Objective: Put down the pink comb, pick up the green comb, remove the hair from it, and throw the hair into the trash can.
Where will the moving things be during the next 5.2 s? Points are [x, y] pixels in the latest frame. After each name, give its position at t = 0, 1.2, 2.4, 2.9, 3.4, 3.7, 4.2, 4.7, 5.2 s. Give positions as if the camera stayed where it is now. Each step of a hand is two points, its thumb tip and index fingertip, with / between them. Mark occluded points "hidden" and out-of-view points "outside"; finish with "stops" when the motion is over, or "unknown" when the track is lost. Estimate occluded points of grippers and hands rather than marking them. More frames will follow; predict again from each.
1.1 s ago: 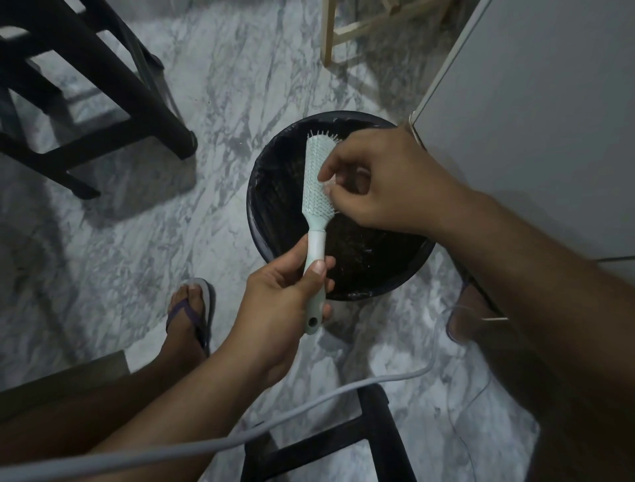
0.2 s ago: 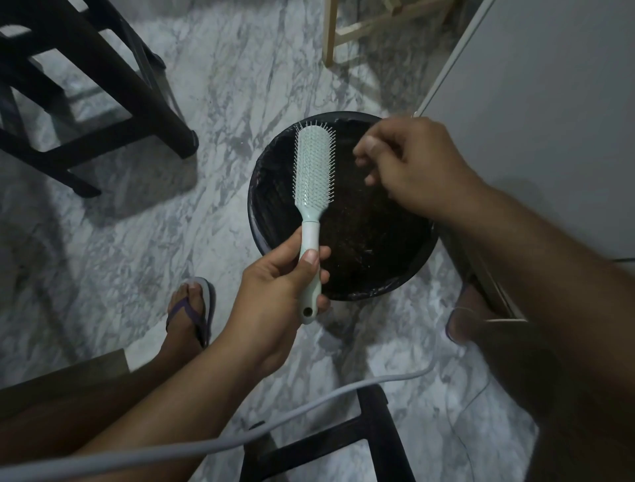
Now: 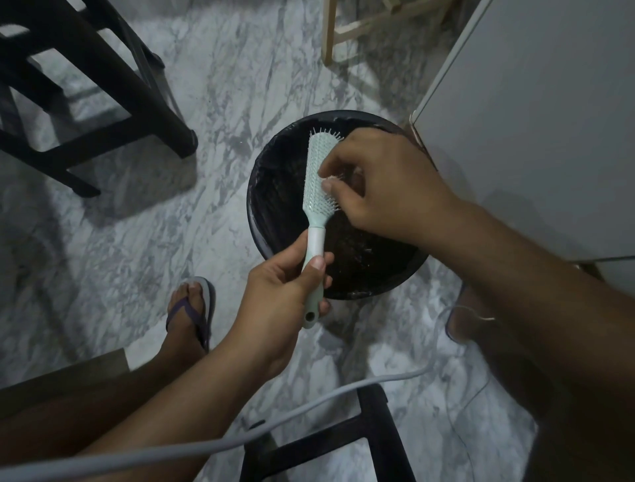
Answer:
pale green hairbrush: [317, 217] [321, 206] [322, 221] [321, 220] [322, 220] [323, 203] [318, 216] [322, 210] [326, 218]
left hand: [322, 259]/[323, 227] [326, 255]/[332, 222] [326, 265]/[329, 232] [324, 262]/[329, 231] [329, 264]/[336, 233] [326, 248]/[329, 216] [321, 262]/[314, 222] [330, 253]/[335, 221] [330, 265]/[337, 231]
right hand: [322, 184]/[321, 176] [343, 147]/[344, 139] [322, 187]/[332, 174] [358, 110]/[357, 126] [336, 179]/[338, 177] [353, 144]/[352, 152] [319, 182]/[325, 165] [340, 156]/[335, 157] [417, 77]/[409, 119]

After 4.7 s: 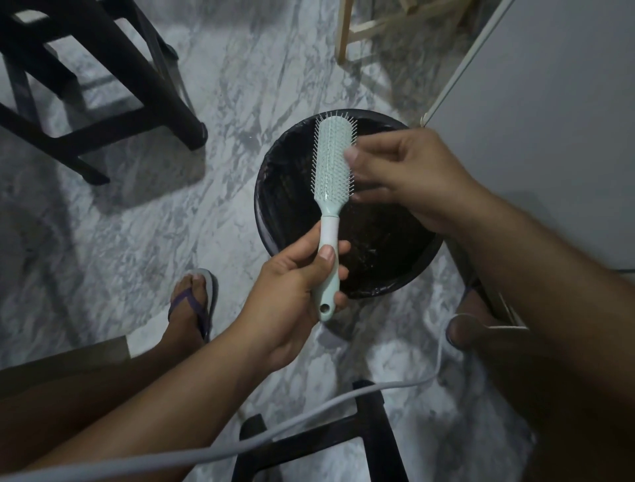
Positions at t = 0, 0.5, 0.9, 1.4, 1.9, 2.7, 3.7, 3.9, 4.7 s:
pale green hairbrush: [330, 208] [333, 216] [332, 223] [328, 221] [322, 214] [344, 224] [336, 223] [340, 232] hidden
left hand: [336, 251]/[343, 219] [336, 263]/[344, 229] [333, 267]/[333, 230] [333, 259]/[343, 232] [328, 256]/[339, 229] [343, 270]/[348, 234] [333, 263]/[341, 235] [330, 268]/[341, 247] unknown
right hand: [350, 155]/[346, 155] [433, 79]/[422, 121] [334, 173]/[349, 157] [409, 111]/[392, 124] [404, 100]/[400, 118] [336, 176]/[340, 134] [355, 165]/[360, 148] [365, 179]/[369, 163] unknown

